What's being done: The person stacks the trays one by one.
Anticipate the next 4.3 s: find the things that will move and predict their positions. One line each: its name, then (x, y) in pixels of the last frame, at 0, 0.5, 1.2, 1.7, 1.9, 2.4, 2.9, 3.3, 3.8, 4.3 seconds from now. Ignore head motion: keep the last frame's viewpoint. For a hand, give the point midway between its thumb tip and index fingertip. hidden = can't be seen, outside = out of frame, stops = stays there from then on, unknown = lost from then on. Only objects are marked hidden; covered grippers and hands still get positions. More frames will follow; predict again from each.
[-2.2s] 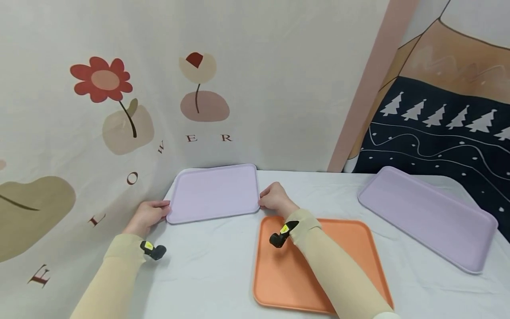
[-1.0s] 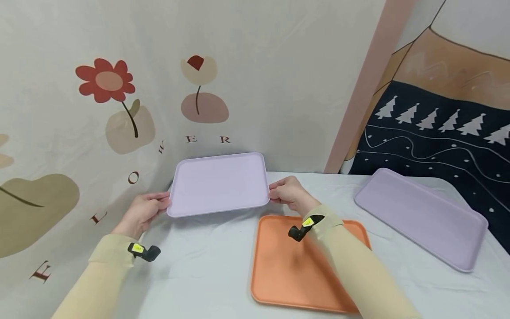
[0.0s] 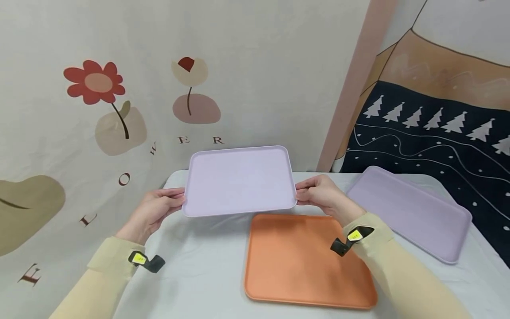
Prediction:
lavender plastic tray: (240, 182) (255, 183) (274, 193) (287, 204) (293, 209) (302, 223) (305, 235) (305, 245) (307, 250) (307, 252)
left hand: (178, 195) (191, 196) (209, 205) (222, 214) (226, 219) (235, 231) (238, 244) (240, 254) (239, 261) (240, 261)
right hand: (287, 192) (305, 198) (327, 213) (342, 229) (347, 234) (357, 250) (361, 263) (362, 273) (364, 277) (365, 280)

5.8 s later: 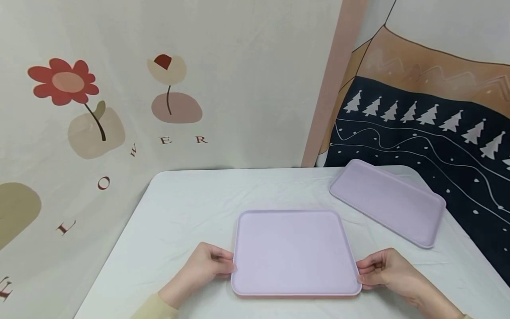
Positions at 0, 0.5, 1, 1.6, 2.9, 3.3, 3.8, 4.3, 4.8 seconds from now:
left hand: (227, 266) (226, 256) (238, 227) (260, 199) (310, 183) (321, 184) (326, 186) stops
right hand: (352, 277) (356, 272) (375, 260) (405, 249) (437, 255) (435, 250) (433, 250) (426, 248) (424, 247)

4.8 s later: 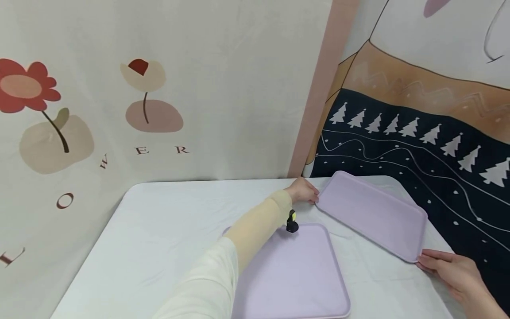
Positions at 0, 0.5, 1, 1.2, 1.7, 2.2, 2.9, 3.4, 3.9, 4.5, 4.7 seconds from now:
lavender plastic tray: (373, 215) (375, 211) (377, 208) (376, 207) (361, 204) (339, 206) (307, 214) (297, 226) (291, 241) (283, 259) (282, 265)
left hand: (312, 198) (312, 195) (311, 192) (309, 191) (293, 192) (269, 202) (239, 224) (228, 243) (218, 263) (210, 290) (208, 296)
right hand: (410, 258) (413, 255) (421, 253) (421, 250) (409, 246) (388, 245) (362, 245) (352, 252) (349, 265) (342, 279) (342, 284)

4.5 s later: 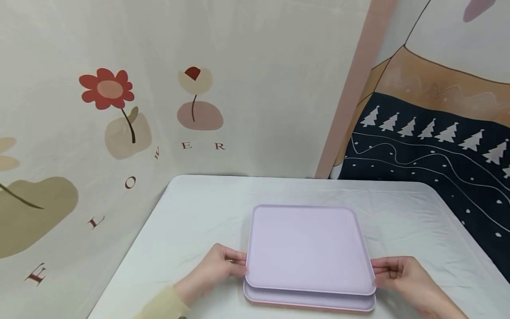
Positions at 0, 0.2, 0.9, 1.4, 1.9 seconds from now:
lavender plastic tray: (308, 248) (307, 253) (307, 257) (308, 260) (308, 262)
left hand: (241, 268) (239, 273) (238, 277) stops
right hand: (366, 275) (365, 279) (366, 284) (367, 287) (367, 288)

